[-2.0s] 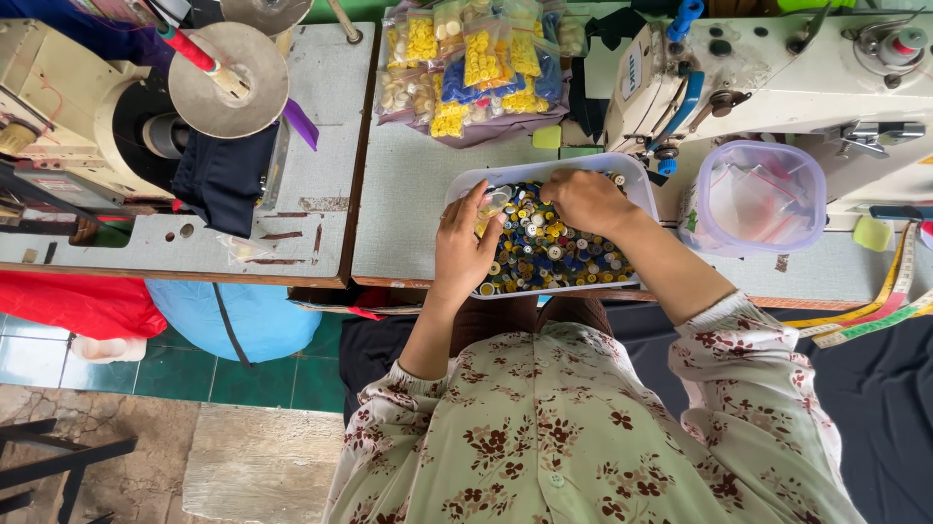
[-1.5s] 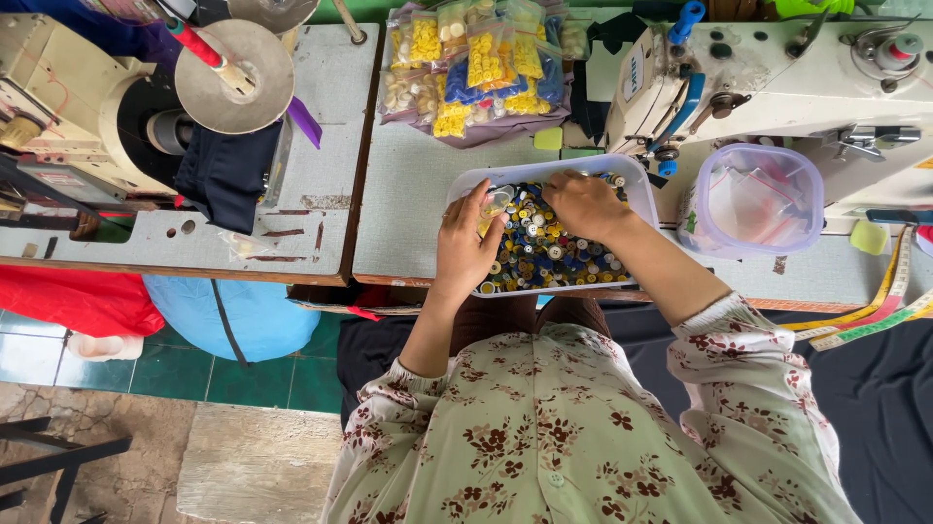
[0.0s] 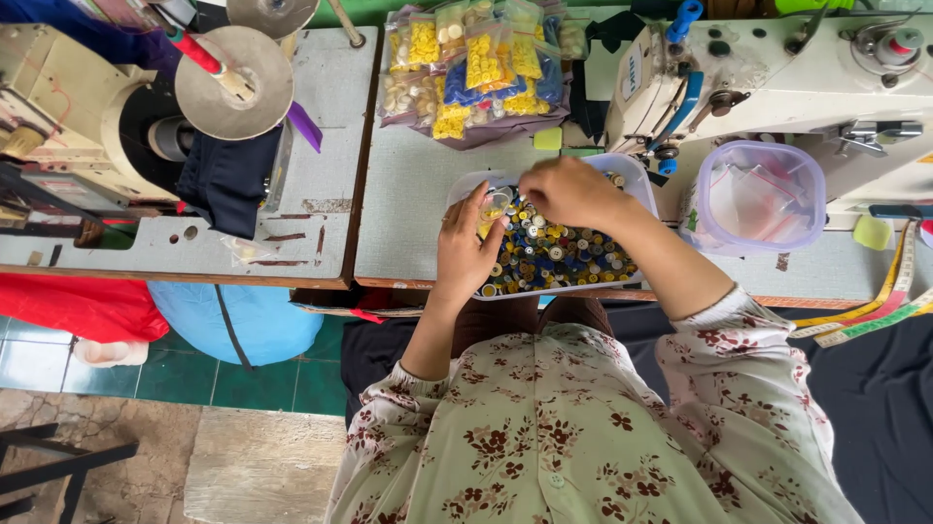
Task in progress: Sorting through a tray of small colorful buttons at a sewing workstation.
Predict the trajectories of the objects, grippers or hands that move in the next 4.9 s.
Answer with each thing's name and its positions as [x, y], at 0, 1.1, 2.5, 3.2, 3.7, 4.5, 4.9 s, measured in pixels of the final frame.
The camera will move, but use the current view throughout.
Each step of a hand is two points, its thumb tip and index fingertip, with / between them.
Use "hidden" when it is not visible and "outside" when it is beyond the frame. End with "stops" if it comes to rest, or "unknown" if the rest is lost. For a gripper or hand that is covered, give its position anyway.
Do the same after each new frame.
right hand: [531, 190]/[521, 196] [590, 221]/[582, 205] [555, 222]/[555, 220] [530, 204]/[526, 201] [522, 198]/[514, 191] [543, 223]/[538, 217] [543, 213]/[538, 210]

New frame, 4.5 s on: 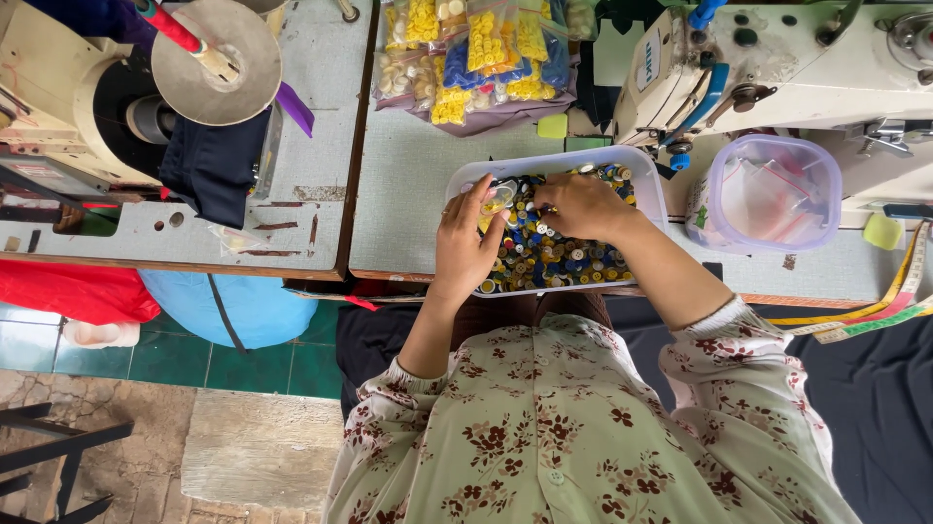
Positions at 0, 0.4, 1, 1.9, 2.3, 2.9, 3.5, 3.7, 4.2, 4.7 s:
right hand: [545, 215]/[540, 209] [545, 204]/[540, 201] [542, 215]/[537, 209] [508, 193]/[504, 188] [559, 207]/[555, 205] [531, 201]/[525, 207] [533, 191]/[528, 200] [530, 195]/[529, 199] [517, 206]/[522, 203] [558, 207]/[553, 209]

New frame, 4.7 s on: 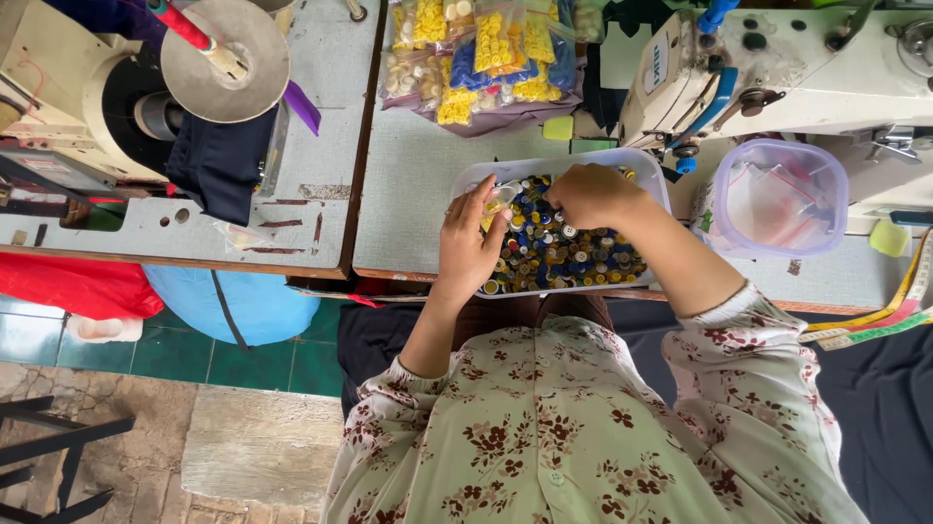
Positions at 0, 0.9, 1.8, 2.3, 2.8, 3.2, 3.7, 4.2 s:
right hand: [564, 209]/[558, 211] [536, 204]/[533, 209] [511, 208]/[506, 208] [540, 205]/[538, 205] [528, 205]/[518, 207] [538, 213]/[534, 213] [499, 181]/[484, 188] [524, 210]/[510, 206]

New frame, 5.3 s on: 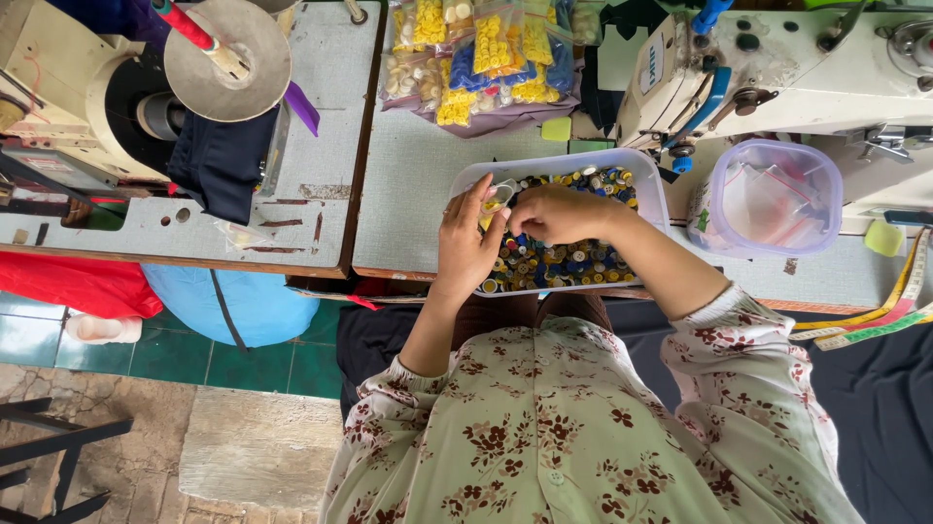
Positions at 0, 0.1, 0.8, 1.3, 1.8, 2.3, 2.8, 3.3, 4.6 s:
right hand: [517, 226]/[513, 235] [513, 230]/[509, 236] [528, 227]/[530, 228] [527, 214]/[520, 218] [527, 210]/[518, 214] [537, 259]/[536, 261] [525, 180]/[513, 186] [576, 202]/[578, 187] [591, 200]/[584, 203]

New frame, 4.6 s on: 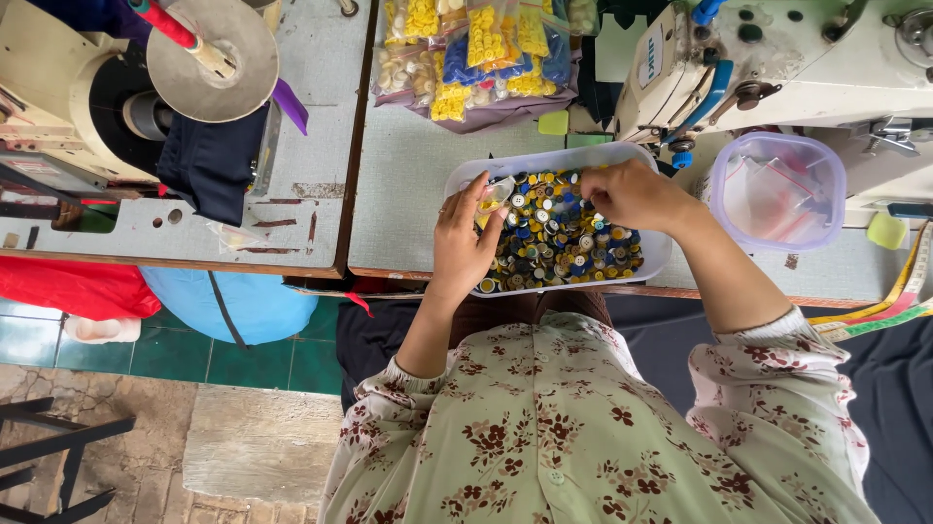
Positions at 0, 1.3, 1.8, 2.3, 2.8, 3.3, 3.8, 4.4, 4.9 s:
right hand: [592, 196]/[585, 200] [535, 195]/[529, 195] [588, 253]/[578, 265] [544, 176]/[522, 177] [579, 193]/[576, 194] [560, 206]/[560, 211] [577, 181]/[558, 176] [565, 181]/[557, 187] [575, 187]/[567, 206]

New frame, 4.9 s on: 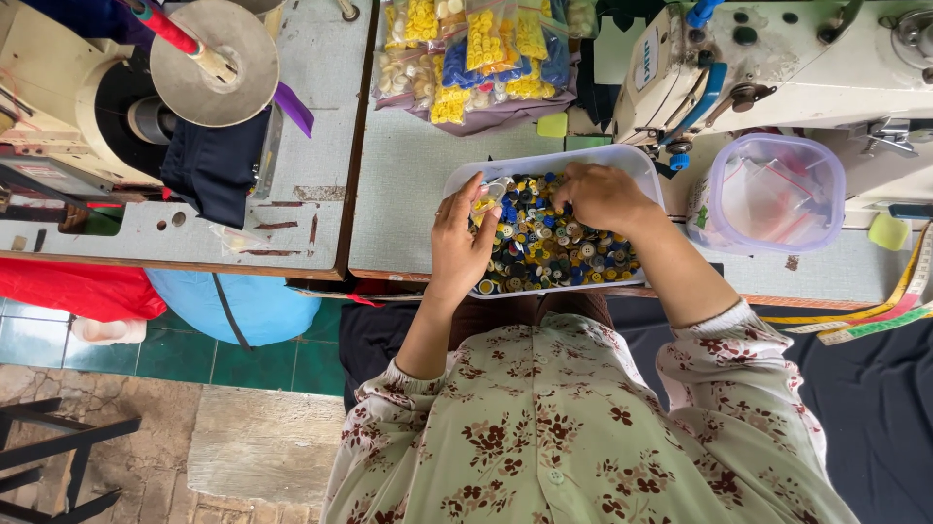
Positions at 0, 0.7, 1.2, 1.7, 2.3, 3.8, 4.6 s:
left hand: [499, 209]/[483, 176] [500, 210]/[487, 178] [501, 210]/[486, 176] [501, 210]/[486, 175] [504, 213]/[488, 176] [506, 214]/[490, 177] [487, 204]/[463, 162]
right hand: [576, 192]/[567, 211] [567, 208]/[565, 209] [566, 215]/[565, 216] [542, 192]/[537, 195] [548, 182]/[538, 184] [583, 186]/[586, 187] [491, 176]/[489, 186]

